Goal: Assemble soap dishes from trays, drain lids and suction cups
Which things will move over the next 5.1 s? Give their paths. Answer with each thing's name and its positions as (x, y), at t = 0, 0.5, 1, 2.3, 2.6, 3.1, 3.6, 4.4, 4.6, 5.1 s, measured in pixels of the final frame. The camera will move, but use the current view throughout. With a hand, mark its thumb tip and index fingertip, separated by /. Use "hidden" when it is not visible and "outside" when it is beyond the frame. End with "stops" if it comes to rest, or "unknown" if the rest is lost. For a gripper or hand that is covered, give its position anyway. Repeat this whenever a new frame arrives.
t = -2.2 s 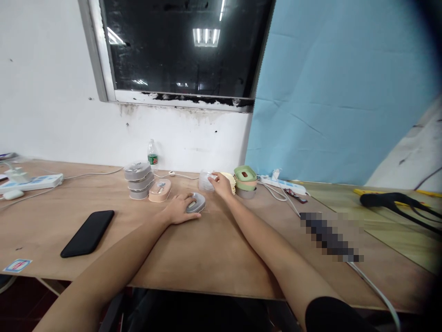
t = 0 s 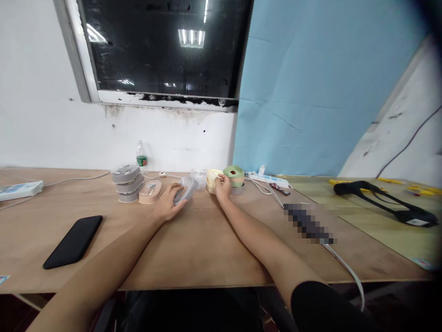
gray soap dish shell: (185, 191) (187, 191) (224, 160) (232, 165) (233, 164) (236, 163) (233, 166) stops
pink soap dish shell: (150, 192) (150, 192) (150, 192) (150, 192) (150, 192) (150, 192) (150, 192) (148, 191) (151, 190) (172, 194)
clear plastic lid: (150, 187) (150, 187) (150, 187) (150, 187) (150, 187) (150, 187) (150, 187) (150, 186) (152, 185) (173, 190)
left hand: (185, 200)/(185, 187) (184, 200)/(185, 186) (181, 196)/(180, 182) (185, 198)/(185, 192) (185, 199)/(186, 192) (186, 200)/(186, 193) (183, 198)/(182, 192) (175, 195)/(171, 187) (172, 199)/(165, 189) (180, 199)/(172, 190)
right hand: (217, 178)/(218, 176) (199, 191)/(197, 177) (233, 166)/(243, 160) (230, 173)/(238, 171) (231, 171)/(238, 174) (240, 170)/(240, 166) (234, 170)/(237, 170) (234, 170)/(238, 167) (227, 171)/(230, 166) (189, 202)/(186, 197)

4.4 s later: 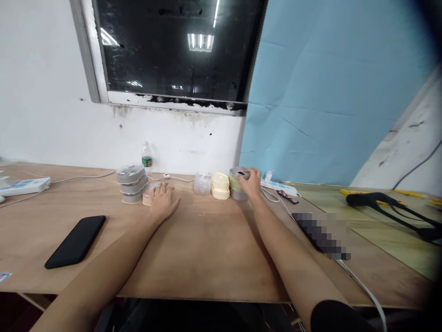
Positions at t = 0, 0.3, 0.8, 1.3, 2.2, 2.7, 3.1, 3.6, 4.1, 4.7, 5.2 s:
pink soap dish shell: (152, 194) (155, 192) (176, 197) (169, 202) (179, 196) (179, 184) (164, 181) (176, 184) (185, 177) (239, 169) (240, 171)
gray soap dish shell: (131, 175) (131, 175) (131, 175) (131, 175) (131, 175) (131, 175) (131, 175) (131, 175) (131, 175) (135, 175) (159, 173)
cream drain tray: hidden hidden hidden hidden hidden (184, 196) (211, 165) (219, 179) stops
clear plastic lid: (154, 188) (156, 187) (177, 194) (186, 185) (200, 177) stops
clear plastic lid: (131, 171) (131, 171) (131, 171) (131, 171) (131, 171) (131, 171) (131, 171) (131, 171) (131, 171) (135, 170) (158, 168)
left hand: (179, 198)/(175, 190) (176, 202)/(169, 191) (184, 202)/(176, 192) (180, 195)/(180, 180) (184, 202)/(178, 192) (179, 191)/(179, 184) (165, 185)/(166, 182) (177, 191)/(176, 181) (186, 196)/(182, 179) (143, 178)/(131, 170) (161, 181)/(154, 173)
right hand: (240, 175)/(245, 172) (233, 176)/(236, 171) (193, 206)/(190, 201) (183, 208)/(178, 201) (204, 178)/(202, 174) (185, 208)/(184, 209) (215, 180)/(212, 180) (218, 184)/(216, 180) (190, 198)/(187, 199) (245, 173)/(241, 171) (228, 172)/(225, 168)

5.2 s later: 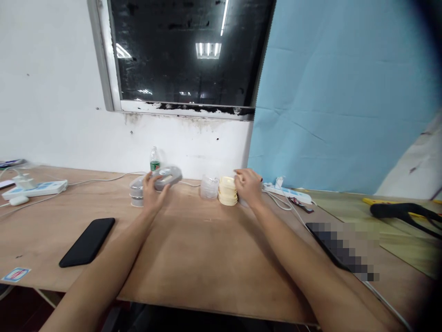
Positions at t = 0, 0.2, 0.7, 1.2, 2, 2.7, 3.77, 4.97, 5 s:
gray soap dish shell: (166, 177) (195, 202) (188, 217) (188, 217) (194, 216) (194, 207) (191, 181) (248, 173) (248, 173)
cream drain tray: hidden hidden hidden hidden hidden (200, 214) (196, 219) (197, 203) (197, 202)
clear plastic lid: (166, 172) (195, 196) (190, 202) (189, 194) (209, 176) (209, 179) stops
left hand: (168, 185)/(161, 177) (191, 205)/(189, 194) (186, 202)/(185, 191) (180, 189)/(178, 184) (197, 224)/(196, 206) (196, 217)/(194, 198) (191, 204)/(189, 189) unknown
right hand: (236, 177)/(232, 173) (204, 205)/(201, 192) (203, 204)/(200, 198) (207, 206)/(199, 199) (218, 180)/(214, 177) (212, 203)/(206, 195) (207, 196)/(202, 193) (226, 187)/(222, 180) (220, 191)/(215, 183)

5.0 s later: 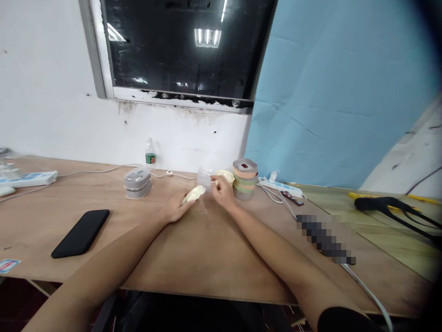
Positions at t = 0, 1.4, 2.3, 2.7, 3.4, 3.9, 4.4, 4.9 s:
gray soap dish shell: (137, 180) (141, 177) (192, 208) (189, 209) (189, 209) (194, 209) (194, 198) (196, 193)
cream drain tray: (194, 195) (225, 177) stops
clear plastic lid: (137, 174) (141, 173) (192, 202) (188, 192) (191, 187) (205, 173) stops
left hand: (192, 199)/(194, 191) (147, 180)/(134, 172) (186, 207)/(187, 194) (176, 188)/(180, 184) (172, 180)/(177, 180) (191, 221)/(192, 198) (192, 207)/(190, 191) (191, 195)/(194, 194)
right hand: (216, 184)/(211, 177) (230, 174)/(225, 181) (225, 181)/(225, 182) (201, 200)/(200, 190) (203, 198)/(202, 191) (207, 170)/(209, 168) (211, 198)/(205, 188) (208, 193)/(206, 187)

